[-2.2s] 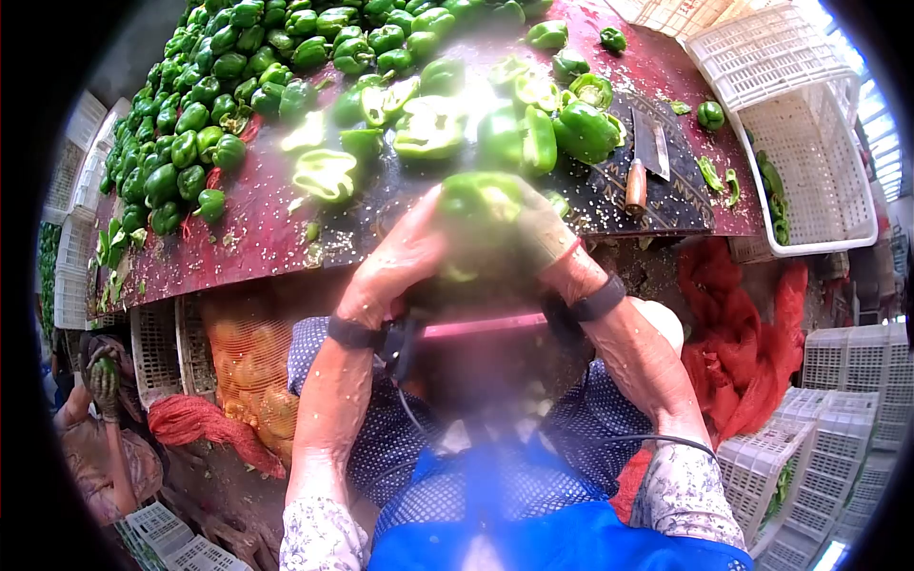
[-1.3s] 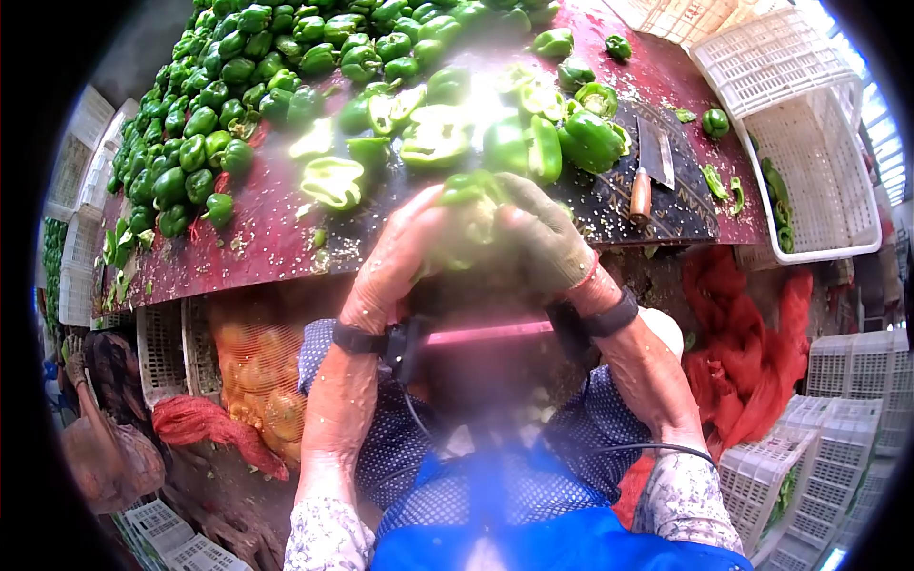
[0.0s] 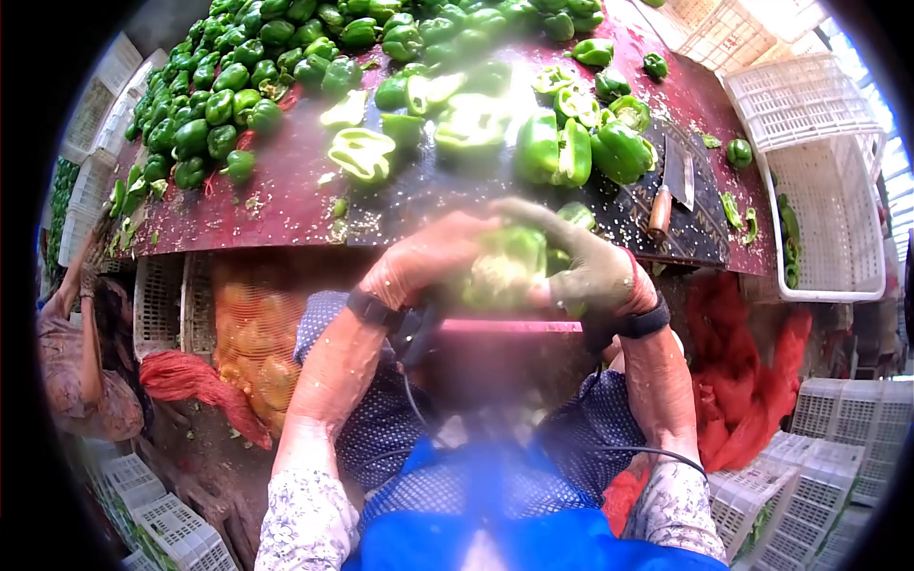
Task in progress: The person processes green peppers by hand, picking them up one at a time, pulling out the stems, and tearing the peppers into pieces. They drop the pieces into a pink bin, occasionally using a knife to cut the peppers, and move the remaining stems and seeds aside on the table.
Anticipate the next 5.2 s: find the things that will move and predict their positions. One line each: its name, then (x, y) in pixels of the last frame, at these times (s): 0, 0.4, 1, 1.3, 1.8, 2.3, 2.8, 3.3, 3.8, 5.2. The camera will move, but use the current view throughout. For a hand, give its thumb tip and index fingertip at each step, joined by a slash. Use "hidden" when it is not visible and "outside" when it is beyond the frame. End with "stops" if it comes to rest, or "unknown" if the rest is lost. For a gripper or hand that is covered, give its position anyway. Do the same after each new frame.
green bell pepper: (507, 267) (526, 227) (502, 223) (506, 229) (518, 234) (553, 234) (532, 242) (502, 242) (482, 234) (544, 234)
left hand: (503, 252)/(514, 233) (515, 228)/(517, 199) (506, 228)/(506, 204) (502, 237)/(505, 205) (502, 213)/(505, 196) (404, 160)/(433, 156) (507, 220)/(519, 218) (499, 232)/(507, 213) (470, 211)/(483, 199) (414, 146)/(450, 145)
right hand: (524, 299)/(494, 199) (524, 246)/(535, 181) (493, 249)/(511, 185) (511, 254)/(511, 193) (537, 213)/(524, 182) (549, 231)/(539, 182) (527, 243)/(521, 209) (511, 225)/(503, 188) (539, 235)/(543, 218) (544, 208)/(547, 156)

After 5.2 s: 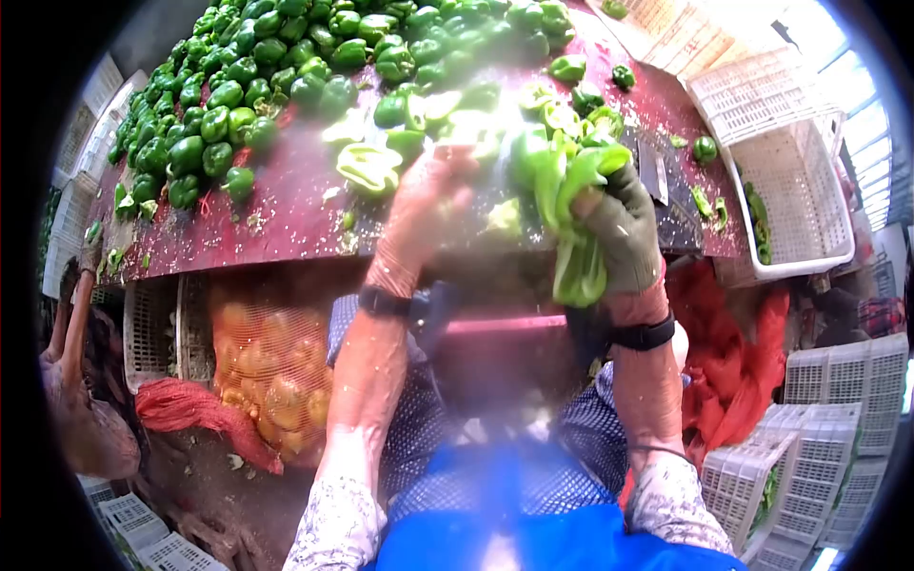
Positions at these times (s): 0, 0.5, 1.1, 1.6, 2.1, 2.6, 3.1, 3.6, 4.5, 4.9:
green bell pepper: (578, 214) (492, 251) (793, 492) hidden hidden hidden hidden hidden hidden hidden
cut green bell pepper: hidden hidden hidden hidden hidden hidden hidden (484, 299) (466, 228) (533, 241)
left hand: (446, 152)/(470, 153) (439, 157)/(497, 156) (446, 171)/(470, 158) (324, 182)/(357, 159) (301, 157)/(350, 127) (279, 151)/(328, 124) (280, 151)/(328, 126) (320, 155)/(357, 135) (437, 226)/(458, 193) (434, 207)/(445, 170)
right hand: (577, 194)/(577, 156) (482, 245)/(477, 217) (812, 458)/(816, 449) (612, 318)/(605, 295) (467, 289)/(466, 276) (471, 273)/(470, 261) (473, 279)/(474, 268) (501, 289)/(490, 293) (508, 242)/(495, 217) (524, 240)/(537, 200)

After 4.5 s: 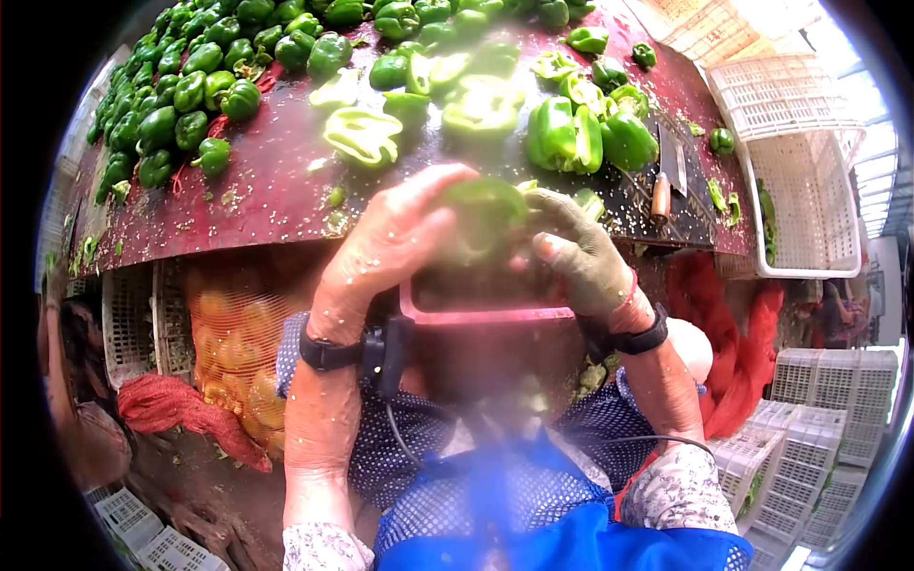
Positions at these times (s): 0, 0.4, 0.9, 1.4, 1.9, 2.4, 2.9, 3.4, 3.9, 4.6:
cut green bell pepper: (483, 218) (567, 243) hidden hidden hidden hidden (527, 284) (558, 173) (564, 203) (511, 178)
left hand: (448, 216)/(476, 175) (449, 195)/(462, 145) (380, 148)/(401, 122) (369, 138)/(387, 111) (355, 143)/(375, 114) (349, 129)/(372, 102) (410, 162)/(433, 146) (538, 144)/(553, 134) (582, 164)/(564, 143) (485, 119)/(527, 116)
right hand: (534, 240)/(517, 205) (554, 240)/(577, 194) (544, 281)/(543, 272) (489, 263)/(488, 254) (502, 260)/(499, 249) (480, 264)/(476, 249) (532, 281)/(508, 240) (572, 192)/(576, 145) (572, 227)/(559, 181) (553, 230)/(555, 210)

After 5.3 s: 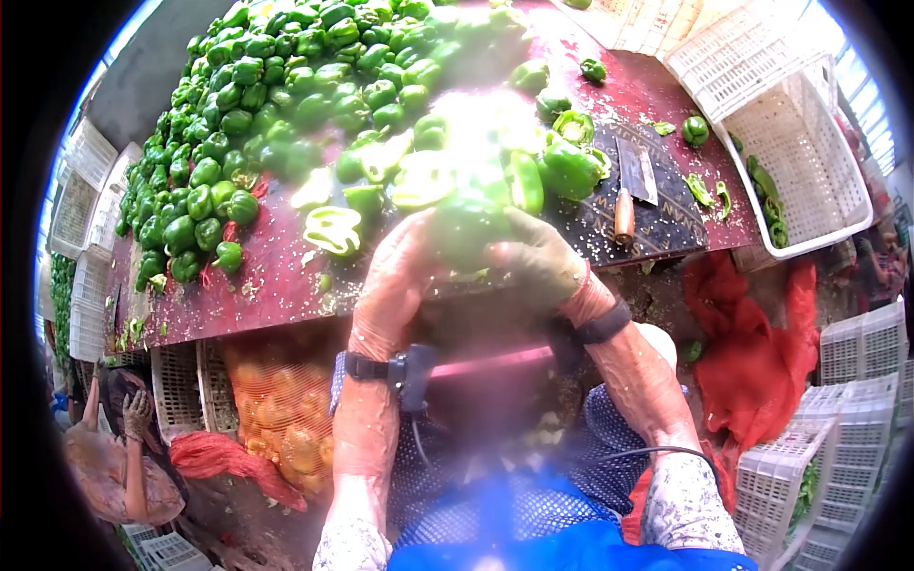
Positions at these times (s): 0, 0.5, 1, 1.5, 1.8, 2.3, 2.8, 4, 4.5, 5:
cut green bell pepper: (468, 233) (481, 244) (465, 239) (496, 246) (491, 244) (499, 243) (803, 346) hidden hidden hidden
large split green bell pepper: (508, 181) (508, 181) (508, 181) (508, 181) (508, 181) (508, 181) (508, 181) (508, 181) (478, 190) (497, 217)
green bell pepper half: (570, 168) (570, 168) (570, 168) (570, 168) (570, 168) (570, 168) (570, 168) (555, 157) (562, 189) (562, 189)
left hand: (424, 225)/(448, 210) (437, 241)/(446, 228) (441, 227)/(458, 213) (458, 238)/(466, 211) (453, 235)/(469, 212) (444, 229)/(461, 214) (459, 237)/(469, 217) (467, 265)/(470, 246) (463, 262)/(464, 234) (473, 216)/(470, 198)
right hand: (487, 252)/(470, 220) (520, 203)/(514, 199) (486, 233)/(478, 209) (512, 221)/(493, 204) (506, 220)/(508, 204) (500, 260)/(493, 214) (805, 358)/(804, 341) (552, 178)/(560, 149) (477, 199)/(491, 168) (476, 248)/(478, 213)

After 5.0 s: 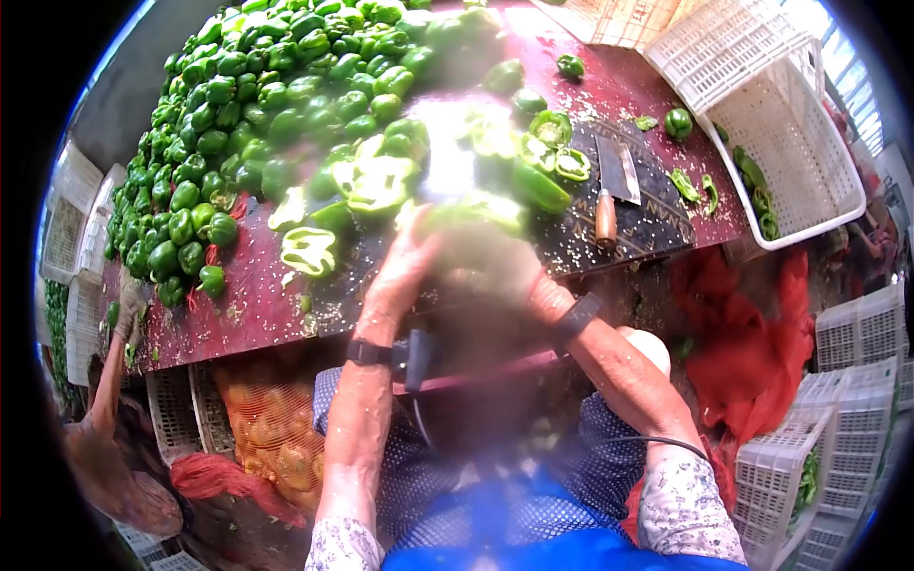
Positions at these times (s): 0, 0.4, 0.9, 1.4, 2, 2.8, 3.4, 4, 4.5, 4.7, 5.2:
large split green bell pepper: (471, 228) (438, 247) (430, 262) (428, 261) (420, 264) (434, 286) (418, 292) (381, 278) (396, 293) (369, 277) (395, 295)
left hand: (444, 232)/(441, 211) (413, 222)/(427, 209) (410, 227)/(427, 211) (430, 237)/(438, 213) (406, 227)/(428, 212) (404, 252)/(427, 233) (400, 243)/(437, 232) (347, 242)/(384, 225) (367, 248)/(403, 237) (332, 240)/(372, 219) (382, 258)/(403, 234)
right hand: (448, 265)/(448, 228) (469, 237)/(469, 212) (442, 284)/(432, 242) (436, 291)/(438, 257) (432, 290)/(436, 261) (436, 261)/(438, 244) (425, 293)/(434, 287) (428, 308)/(432, 302) (429, 293)/(426, 288) (424, 303)/(405, 288) (409, 323)/(396, 317)

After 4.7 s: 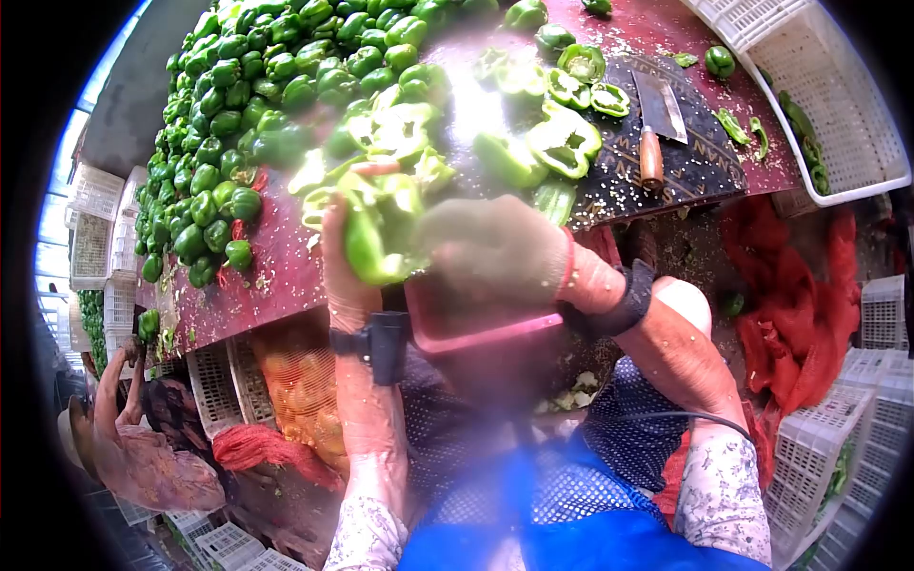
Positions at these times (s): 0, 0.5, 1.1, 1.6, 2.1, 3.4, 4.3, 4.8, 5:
large split green bell pepper: (383, 231) (414, 248) (383, 233) (453, 211) (460, 207) (806, 284) hidden hidden hidden
green pepper piece: (508, 160) (508, 160) (508, 160) (508, 160) hidden hidden (502, 160) (487, 176) (492, 176)
left hand: (334, 195)/(381, 168) (390, 208)/(417, 180) (333, 192)/(367, 173) (384, 206)/(423, 175) (363, 210)/(386, 169) (796, 267)/(793, 213) (461, 184)/(458, 161) (482, 179)/(485, 168) (474, 182)/(484, 166)
right hand: (443, 255)/(422, 239) (431, 279)/(417, 273) (449, 296)/(435, 273) (473, 194)/(449, 159) (556, 110)/(486, 130) (837, 302)/(829, 271) (549, 172)/(551, 152) (510, 212)/(497, 178) (507, 229)/(495, 190)

